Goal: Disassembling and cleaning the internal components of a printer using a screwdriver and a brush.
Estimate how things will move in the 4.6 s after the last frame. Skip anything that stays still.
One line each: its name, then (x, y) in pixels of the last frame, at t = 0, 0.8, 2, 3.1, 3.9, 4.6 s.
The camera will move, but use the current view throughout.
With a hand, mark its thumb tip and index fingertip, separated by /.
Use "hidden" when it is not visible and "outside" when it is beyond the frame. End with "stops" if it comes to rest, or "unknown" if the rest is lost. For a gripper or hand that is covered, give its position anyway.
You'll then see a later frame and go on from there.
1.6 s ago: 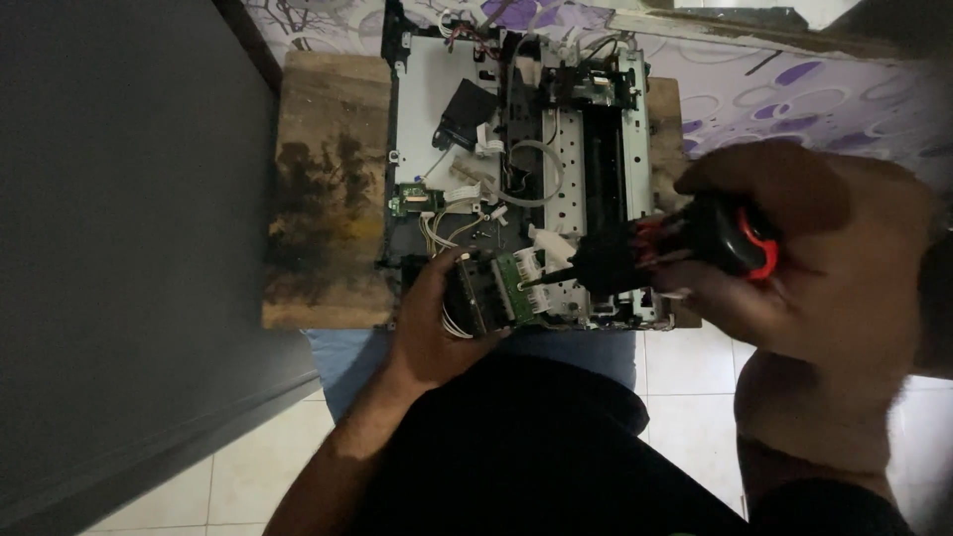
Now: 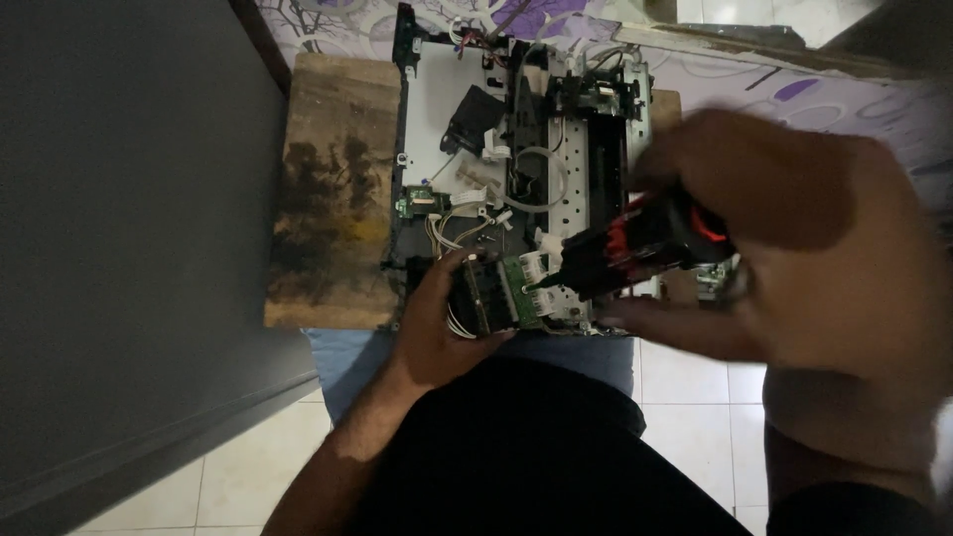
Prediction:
black and red screwdriver: (633, 247) (633, 259) (625, 237) (626, 242) (620, 288) (631, 254)
right hand: (606, 306)/(631, 205) (587, 308)/(602, 223) (620, 286)/(580, 162) (591, 286)/(609, 212) (612, 319)/(586, 254) (624, 305)/(629, 190)

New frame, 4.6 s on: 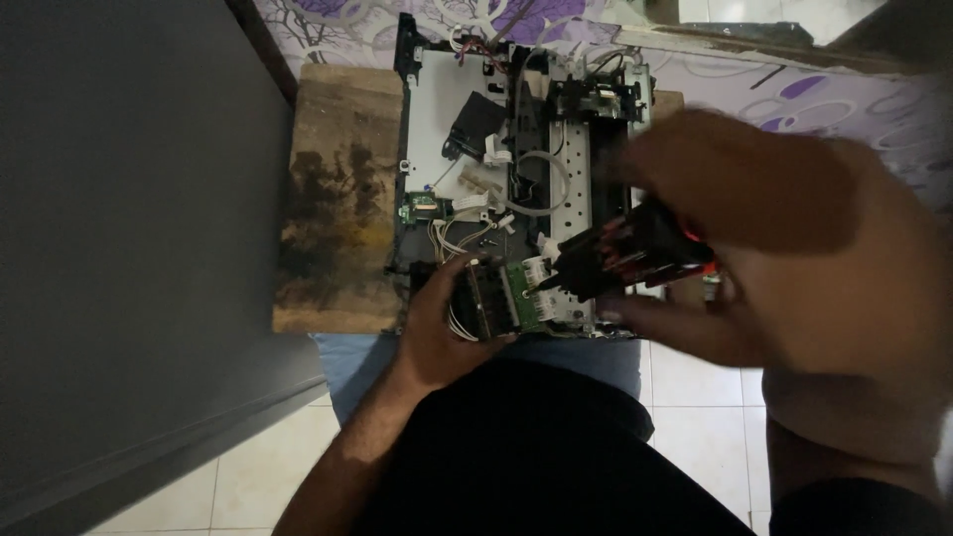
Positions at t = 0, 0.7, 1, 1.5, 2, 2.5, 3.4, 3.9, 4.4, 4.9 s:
black and red screwdriver: (622, 256) (623, 271) (626, 266) (620, 249) (622, 269) (624, 250) (665, 268) (317, 108) (318, 111) (332, 141)
right hand: (617, 307)/(618, 193) (623, 314)/(620, 252) (627, 311)/(579, 164) (606, 303)/(612, 215) (616, 325)/(609, 251) (622, 312)/(614, 225) (643, 317)/(633, 242) (296, 69)/(311, 43) (324, 79)/(295, 65) (334, 119)/(338, 104)

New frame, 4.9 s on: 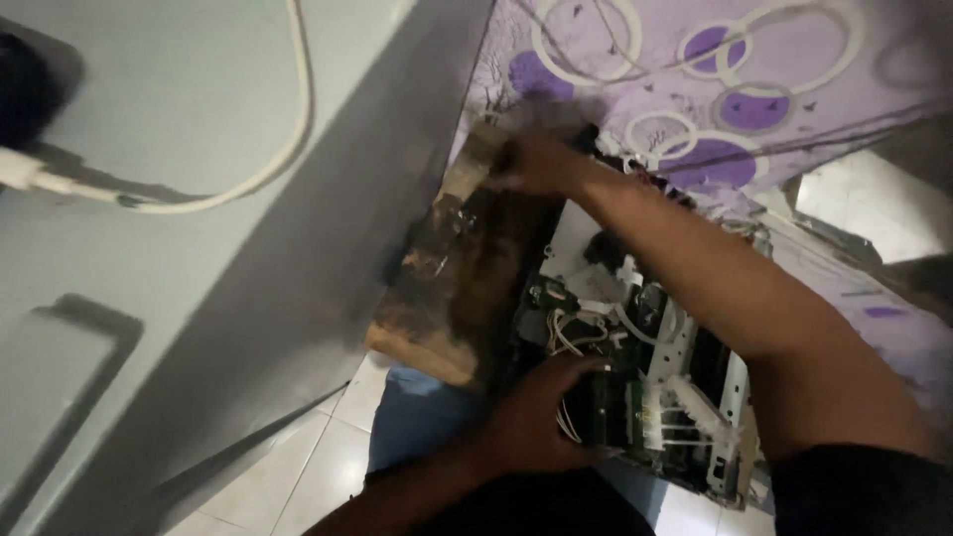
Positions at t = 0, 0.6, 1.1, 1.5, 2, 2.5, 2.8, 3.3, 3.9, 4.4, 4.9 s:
black ink cartridge holder with colored tabs and white wires: (614, 409) (618, 412) (687, 413) (662, 348) (629, 334) (618, 343) (621, 346) (645, 328) (624, 314) (640, 321) (606, 312)
left hand: (611, 450)/(612, 360) (626, 455)/(615, 361) (685, 461)/(699, 368) (643, 408)/(668, 297) (621, 388)/(644, 284) (601, 389)/(650, 297) (607, 397)/(648, 298) (626, 396)/(591, 293) (590, 317)/(574, 284) (601, 332)/(593, 299) (586, 320)/(596, 297)
right hand: (492, 180)/(498, 167) (868, 522)/(849, 365) (721, 506)/(843, 453) (686, 447)/(794, 376) (672, 460)/(644, 402) (626, 396)/(635, 380) (624, 406)/(634, 329) (679, 388)/(657, 339) (701, 367)/(683, 336) (732, 360)/(709, 334) (642, 384)/(660, 342)

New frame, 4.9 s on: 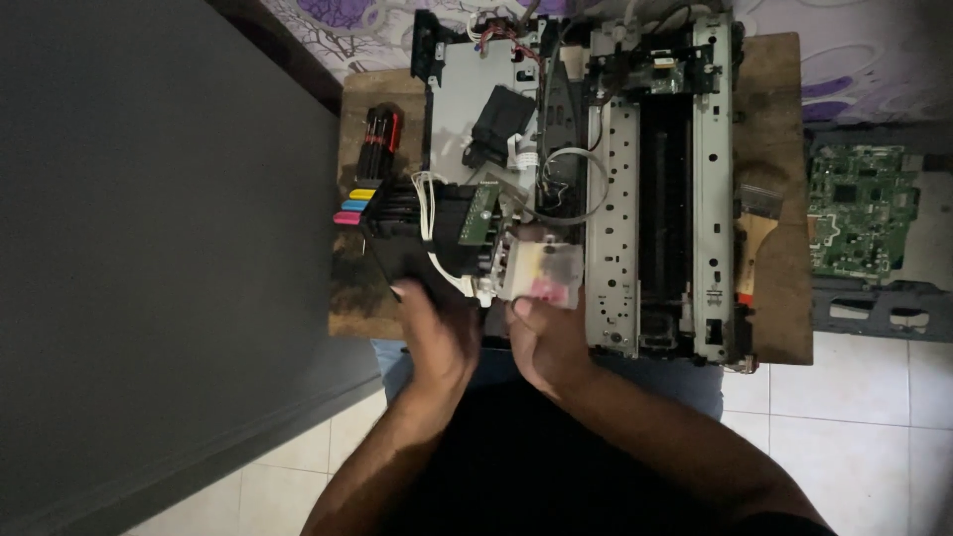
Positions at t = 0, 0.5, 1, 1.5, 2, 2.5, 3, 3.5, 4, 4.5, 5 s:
black ink cartridge holder with colored tabs and white wires: (435, 235) (437, 230) (445, 218) (450, 228) (452, 234) (463, 245) (466, 231) (463, 222) (470, 226) (483, 271) (470, 334)
left hand: (402, 257)/(441, 220) (395, 240)/(456, 239) (401, 220)/(404, 182) (424, 228)/(420, 173) (433, 240)/(428, 172) (445, 254)/(438, 182) (431, 221)/(439, 179) (421, 204)/(412, 200) (440, 190)/(432, 209) (458, 260)/(459, 213) (456, 369)/(456, 290)
right hand: (504, 295)/(523, 238) (498, 304)/(508, 248) (487, 297)/(503, 263) (475, 301)/(485, 250) (467, 302)/(463, 266) (475, 315)/(470, 264) (510, 318)/(505, 250) (527, 378)/(514, 298) (581, 301)/(596, 245) (511, 348)/(537, 220) (492, 379)/(515, 282)

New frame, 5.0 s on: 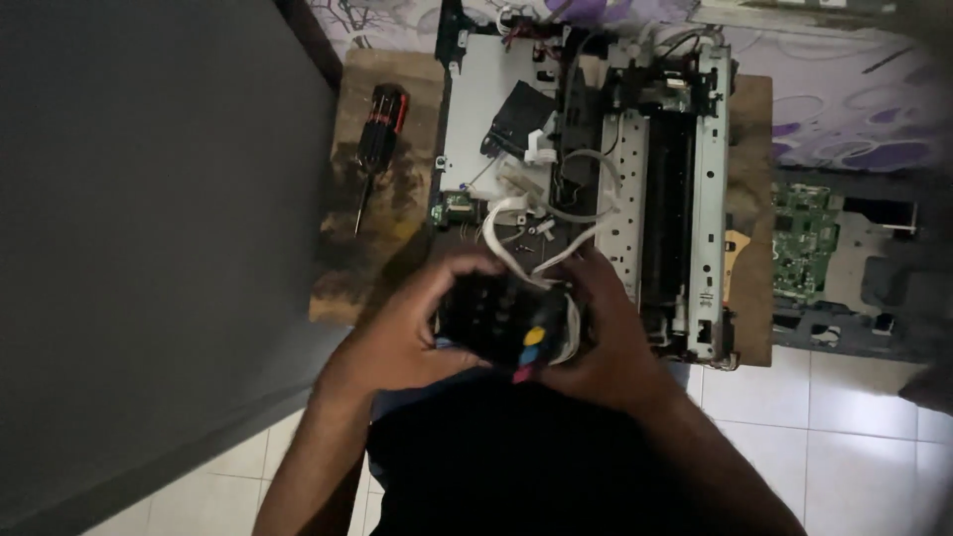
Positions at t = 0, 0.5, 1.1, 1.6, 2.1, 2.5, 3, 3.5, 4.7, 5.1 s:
black ink cartridge holder with colored tabs and white wires: (503, 320) (483, 341) (474, 315) (461, 320) (458, 319) (458, 317) (469, 312) (472, 311) (484, 334) (484, 334)
left hand: (491, 354)/(498, 273) (461, 379)/(466, 295) (445, 349)/(444, 281) (432, 361)/(429, 299) (412, 299)/(424, 241) (422, 291)/(403, 241) (452, 304)/(449, 277) (453, 309)/(452, 311) (437, 271)/(444, 196) (444, 267)/(454, 246)
right hand: (518, 367)/(548, 271) (519, 372)/(505, 289) (506, 361)/(490, 264) (502, 365)/(475, 273) (504, 362)/(475, 275) (501, 355)/(487, 271) (515, 355)/(513, 279) (517, 355)/(512, 279) (517, 370)/(519, 288) (519, 371)/(516, 290)

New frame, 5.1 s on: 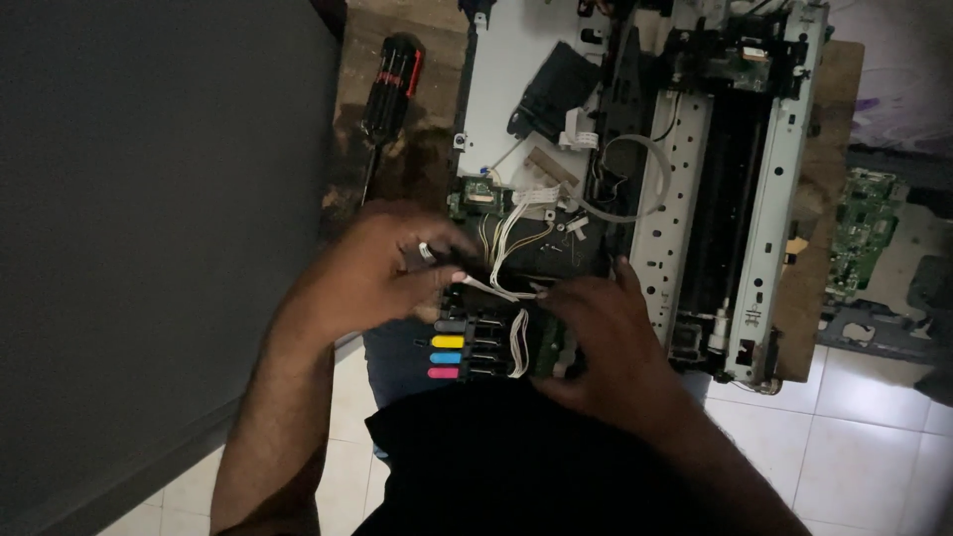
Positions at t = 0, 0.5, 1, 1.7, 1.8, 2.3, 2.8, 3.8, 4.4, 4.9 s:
black ink cartridge holder with colored tabs and white wires: (500, 342) (496, 340) (497, 339) (499, 339) (499, 339) (498, 333) (489, 326) (484, 321) (477, 329) (480, 331)
left hand: (462, 281)/(475, 255) (452, 244)/(447, 238) (469, 217)/(457, 166) (509, 236)/(509, 199) (514, 233)/(512, 201) (537, 214)/(525, 201) (551, 196)/(537, 185) (529, 226)/(509, 220) (542, 262)/(536, 244) (552, 287)/(556, 273)
right hand: (537, 383)/(540, 298) (532, 375)/(528, 308) (534, 378)/(536, 292) (534, 368)/(522, 299) (531, 367)/(521, 300) (538, 368)/(519, 290) (531, 362)/(505, 286) (532, 349)/(505, 286) (500, 275)/(520, 258) (521, 272)/(524, 261)

